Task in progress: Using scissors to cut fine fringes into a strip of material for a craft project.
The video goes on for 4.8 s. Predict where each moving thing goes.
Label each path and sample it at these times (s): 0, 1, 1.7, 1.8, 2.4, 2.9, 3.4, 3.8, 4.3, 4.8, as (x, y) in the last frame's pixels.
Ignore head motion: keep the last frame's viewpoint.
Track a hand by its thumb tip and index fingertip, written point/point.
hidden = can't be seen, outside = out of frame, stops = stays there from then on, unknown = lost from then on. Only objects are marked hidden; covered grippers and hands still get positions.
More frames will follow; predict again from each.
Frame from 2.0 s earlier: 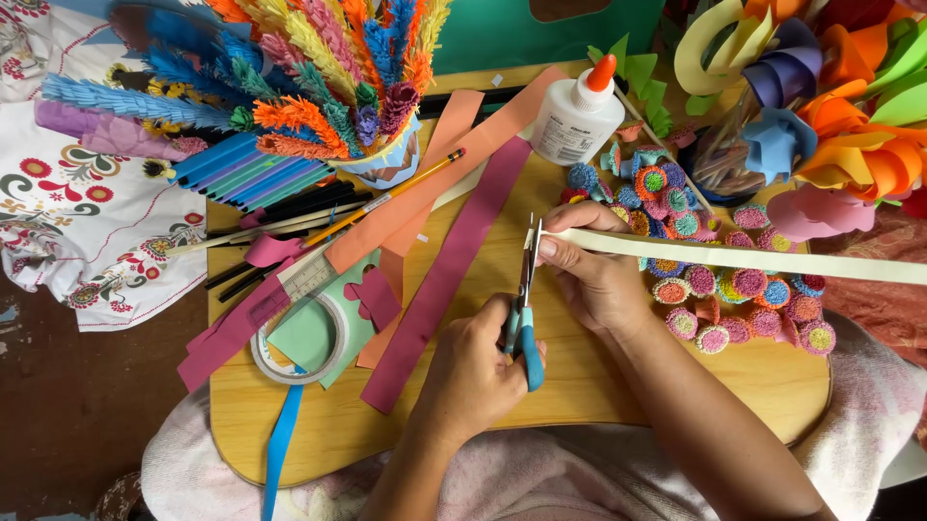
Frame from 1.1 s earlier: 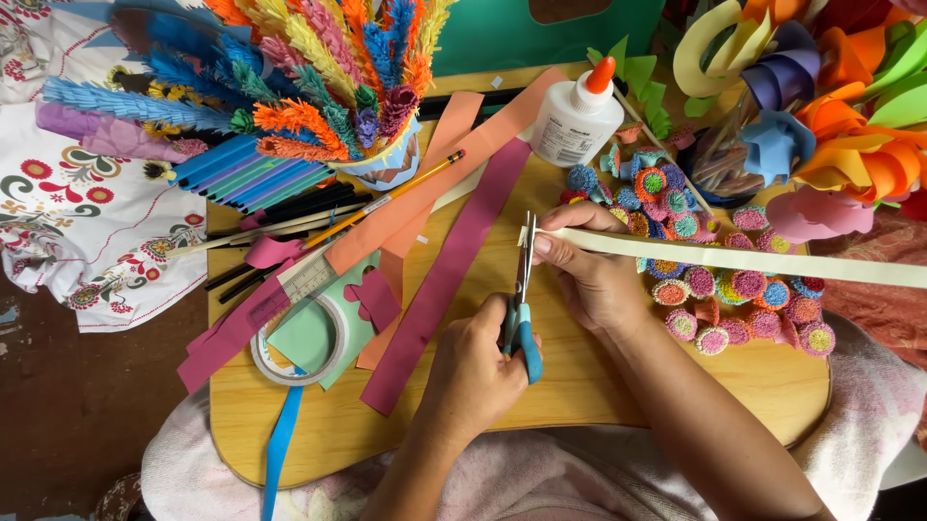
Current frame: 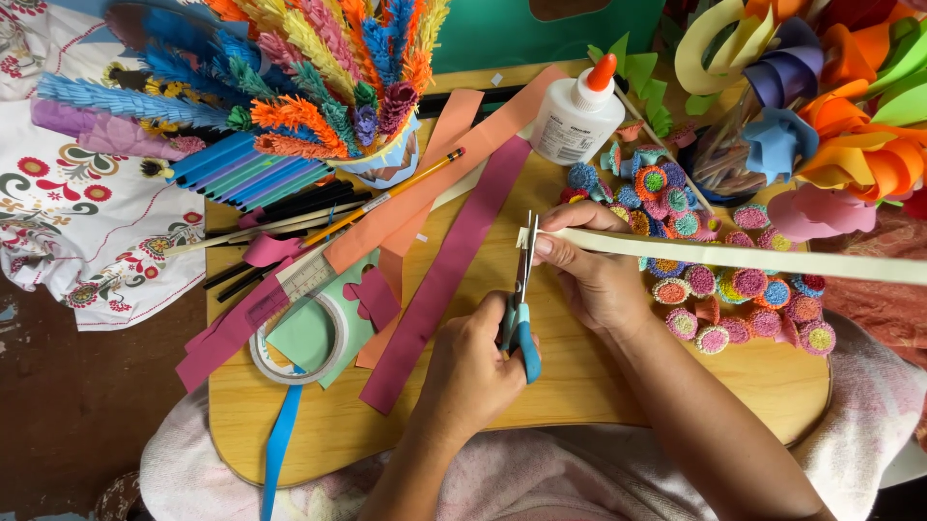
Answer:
left hand: (527, 338)/(509, 337) (534, 359)/(520, 331) (538, 352)/(517, 329) (537, 351)/(517, 330) (537, 348)/(515, 327) (526, 339)/(507, 335) (524, 340)/(504, 340) (535, 347)/(509, 337) stops

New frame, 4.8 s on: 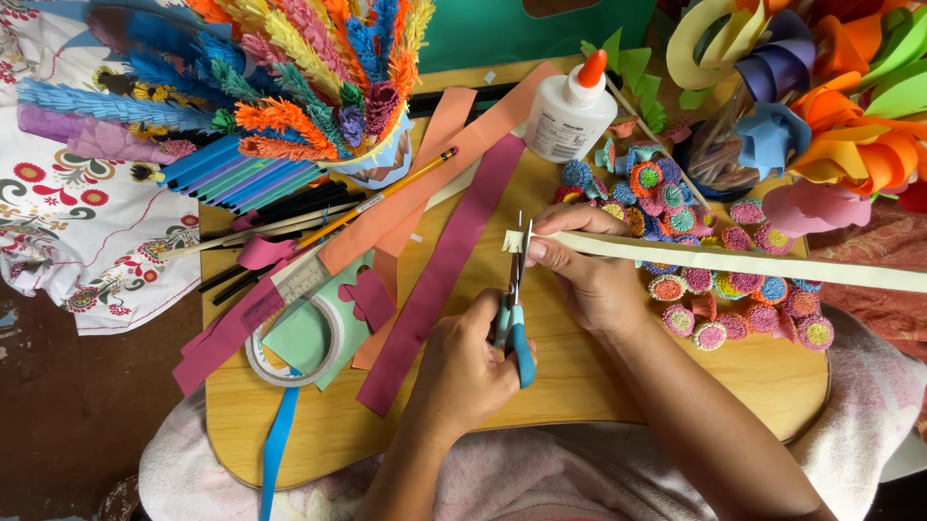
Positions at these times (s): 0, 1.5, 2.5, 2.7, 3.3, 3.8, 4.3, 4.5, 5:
teal-handled scissors: (516, 298) (513, 294) (668, 444) (678, 440) (673, 460) (594, 414) (652, 417) (652, 402) (478, 298)
left hand: (529, 347)/(505, 333) (511, 330)/(495, 335) (630, 406)/(647, 371) (639, 401)/(648, 372) (641, 458)/(652, 393) (618, 380)/(607, 358) (625, 344)/(638, 341) (594, 368)/(634, 326) (533, 326)/(535, 291)
right hand: (529, 249)/(540, 235) (530, 244)/(539, 230) (557, 213)/(562, 202) (552, 223)/(559, 211) (553, 221)/(560, 209) (544, 225)/(551, 213) (538, 227)/(543, 214) stops

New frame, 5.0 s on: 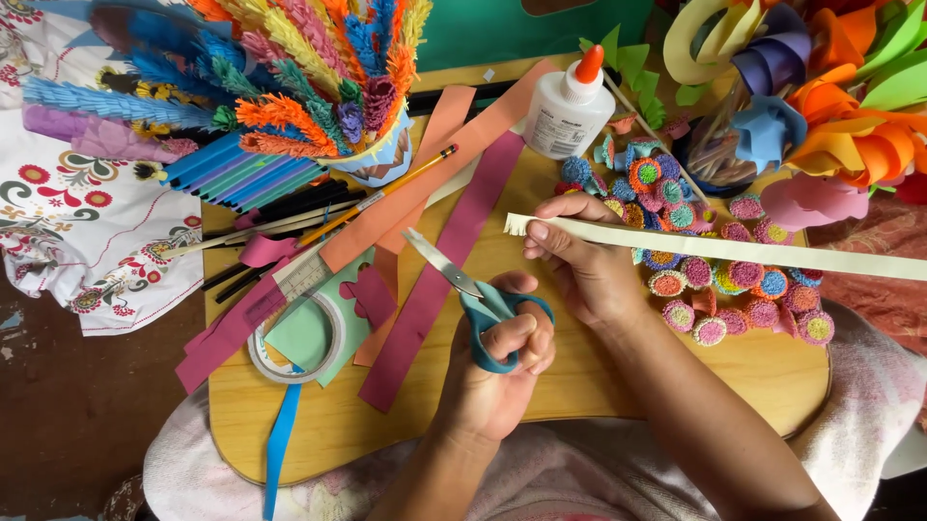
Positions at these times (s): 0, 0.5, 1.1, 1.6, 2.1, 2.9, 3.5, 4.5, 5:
teal-handled scissors: (475, 294) (484, 297) (481, 298) (529, 324) (522, 305) (516, 296) stops
left hand: (530, 321)/(532, 286) (526, 317)/(532, 285) (534, 329)/(541, 290) (574, 367)/(538, 321) (554, 345)/(521, 305) (545, 336)/(518, 307) (541, 334)/(517, 309) (538, 333)/(515, 312) (535, 335)/(512, 321)

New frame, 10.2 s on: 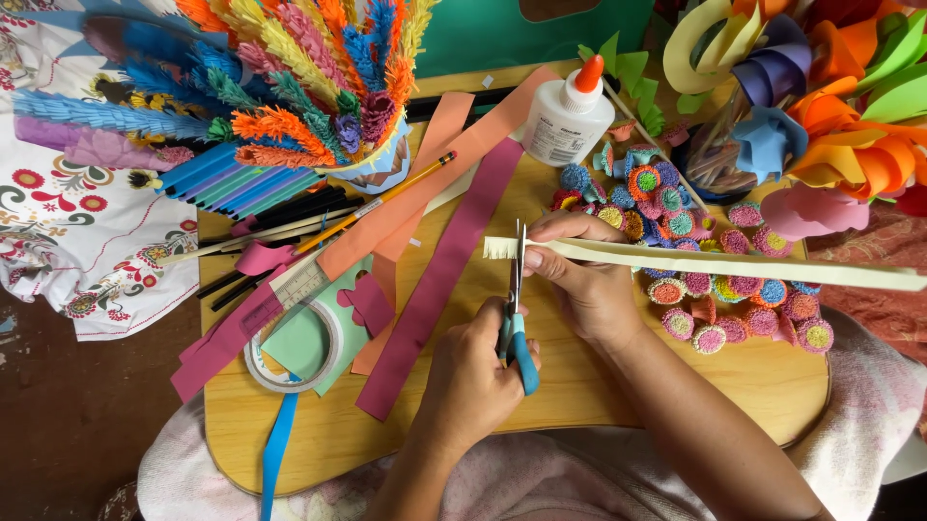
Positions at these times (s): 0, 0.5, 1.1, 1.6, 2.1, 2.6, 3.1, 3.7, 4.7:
left hand: (529, 344)/(519, 321) (529, 341)/(518, 321) (526, 340)/(511, 326) (523, 339)/(512, 325) (522, 342)/(513, 321) (520, 339)/(505, 332) (514, 340)/(499, 337) (523, 349)/(511, 320) (525, 348)/(513, 321)

